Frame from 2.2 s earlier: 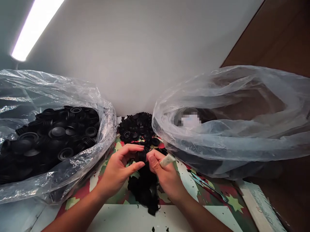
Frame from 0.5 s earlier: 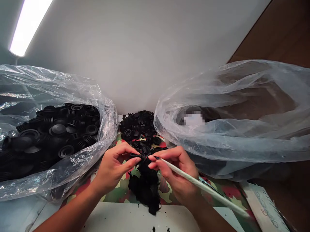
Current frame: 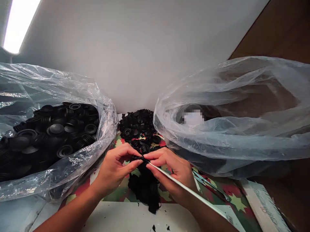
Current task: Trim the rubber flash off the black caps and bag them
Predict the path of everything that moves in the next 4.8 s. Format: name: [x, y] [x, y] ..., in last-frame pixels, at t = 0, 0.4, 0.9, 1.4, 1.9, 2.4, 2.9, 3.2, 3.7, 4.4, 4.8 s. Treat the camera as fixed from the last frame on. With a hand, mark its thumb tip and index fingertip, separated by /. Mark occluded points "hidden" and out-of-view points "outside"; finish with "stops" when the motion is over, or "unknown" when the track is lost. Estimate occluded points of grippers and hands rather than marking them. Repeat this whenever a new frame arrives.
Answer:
white-handled trimming knife: [182, 186] [175, 192] [186, 173] [180, 183] [169, 185] [165, 187] [166, 187] [165, 187] [167, 193] [187, 170] [184, 173]
black ribbed rubber cap: [138, 159] [138, 159] [141, 157] [136, 158] [138, 154] [122, 153] [126, 160] [129, 160] [36, 113] hidden hidden
ragged black rubber flash sheet: [145, 189] [145, 189] [145, 189] [145, 189] [145, 189] [145, 189] [145, 189] [145, 189] [145, 189] [147, 185] [145, 178]
left hand: [141, 160]/[141, 160] [141, 159]/[141, 160] [138, 153]/[140, 150] [136, 150]/[144, 153] [138, 155]/[138, 147] [124, 158]/[121, 133] [130, 164]/[124, 146] [128, 165]/[124, 137] [49, 114]/[45, 112] [142, 193]/[140, 180] [141, 182]/[139, 172]
right hand: [150, 164]/[150, 170] [150, 162]/[147, 172] [154, 152]/[156, 159] [156, 150]/[150, 160] [157, 155]/[152, 161] [151, 159]/[145, 161] [151, 158]/[144, 160] [150, 158]/[145, 160] [150, 161]/[146, 165] [170, 144]/[155, 143] [158, 148]/[150, 143]

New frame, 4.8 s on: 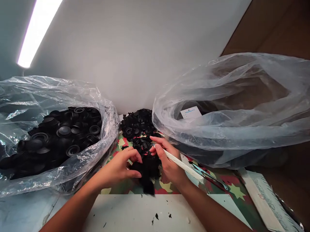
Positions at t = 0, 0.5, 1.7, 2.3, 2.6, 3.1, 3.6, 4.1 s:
white-handled trimming knife: [181, 164] [159, 175] [148, 179] [142, 185] [150, 175] [151, 172] [152, 174] [152, 178]
black ribbed rubber cap: hidden [137, 154] [134, 158] [129, 157] [133, 153] [136, 152] [136, 156] [134, 160]
ragged black rubber flash sheet: [147, 172] [144, 167] [141, 167] [136, 166] [142, 167] [144, 168] [144, 169] [142, 171]
left hand: [143, 175]/[141, 167] [141, 154]/[142, 150] [138, 155]/[140, 158] [134, 144]/[133, 149] [134, 144]/[136, 146] [138, 149]/[140, 147] [144, 160]/[144, 152] [140, 158]/[139, 160]
right hand: [157, 143]/[149, 140] [142, 156]/[140, 149] [140, 160]/[142, 170] [138, 167]/[134, 174] [143, 157]/[143, 167] [144, 154]/[143, 160] [147, 157]/[146, 167] [148, 156]/[150, 167]

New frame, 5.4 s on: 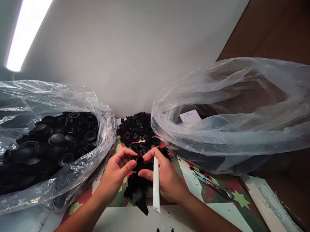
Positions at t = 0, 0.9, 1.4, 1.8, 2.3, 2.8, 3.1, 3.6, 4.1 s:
white-handled trimming knife: [156, 182] [173, 165] [150, 178] [152, 183] [146, 180] [143, 193] [154, 181] [150, 184] [178, 167]
black ribbed rubber cap: [139, 162] [142, 164] [137, 163] [134, 163] [132, 164] [123, 155] [134, 162] [136, 168] [134, 157]
ragged black rubber flash sheet: [139, 189] [153, 192] [144, 187] [140, 185] [137, 186] [132, 167] [140, 177] [138, 186] [146, 176]
left hand: [138, 160]/[137, 157] [138, 166]/[146, 156] [144, 172]/[144, 154] [141, 165]/[141, 160] [140, 164]/[142, 167] [126, 151]/[130, 148] [138, 162]/[140, 159] [139, 168]/[145, 168] [138, 162]/[138, 152]
right hand: [136, 171]/[147, 163] [146, 158]/[148, 166] [142, 164]/[138, 161] [141, 162]/[143, 167] [153, 170]/[143, 175] [139, 172]/[140, 178] [145, 160]/[144, 163] [146, 162]/[141, 168] [162, 145]/[156, 143]

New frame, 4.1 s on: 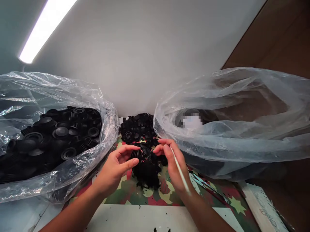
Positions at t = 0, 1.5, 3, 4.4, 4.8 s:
white-handled trimming knife: [179, 168] [174, 168] [160, 195] [175, 174] [176, 178]
left hand: [140, 160]/[140, 150] [133, 160]/[133, 155] [142, 160]/[139, 156] [135, 162]/[122, 135] [131, 156]/[127, 134]
right hand: [165, 145]/[158, 143] [154, 152]/[154, 159] [146, 165]/[143, 173] [152, 156]/[152, 164] [152, 158]/[152, 164]

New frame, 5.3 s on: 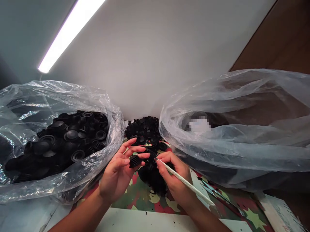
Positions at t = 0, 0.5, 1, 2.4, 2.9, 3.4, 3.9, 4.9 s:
white-handled trimming knife: [184, 180] [185, 187] [186, 180] [181, 178] [194, 171] [194, 171] [192, 171] [186, 179]
black ribbed rubber cap: [135, 160] [103, 138] [77, 120] stops
left hand: [130, 159]/[135, 141] [107, 142]/[118, 135] [113, 134]/[118, 133] [141, 157]/[136, 154] [156, 177]/[156, 167] [165, 202]/[169, 192] [134, 150]/[139, 149] [148, 165]/[139, 156]
right hand: [159, 160]/[158, 166] [159, 165]/[159, 173] [161, 160]/[160, 166] [158, 160]/[157, 166] [169, 151]/[169, 156] [169, 150]/[169, 156] [166, 152]/[167, 158] [160, 159]/[160, 165]

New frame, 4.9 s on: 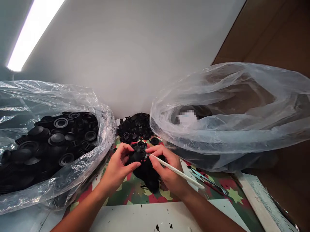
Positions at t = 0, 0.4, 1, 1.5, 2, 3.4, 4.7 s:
white-handled trimming knife: [175, 171] [181, 186] [142, 171] [141, 187] [136, 211] [170, 191] [184, 178]
black ribbed rubber cap: [136, 158] [133, 154] [136, 159] [137, 163] [124, 149] [131, 162] [135, 161]
left hand: [140, 162]/[131, 155] [139, 157]/[140, 148] [139, 164]/[141, 149] [139, 165]/[143, 162] [124, 144]/[129, 147] [141, 163]/[140, 164] [141, 165]/[140, 159]
right hand: [151, 155]/[151, 161] [157, 155]/[151, 157] [150, 161]/[144, 163] [147, 165]/[146, 175] [139, 175]/[143, 190] [145, 167]/[144, 173] [157, 157]/[156, 164]

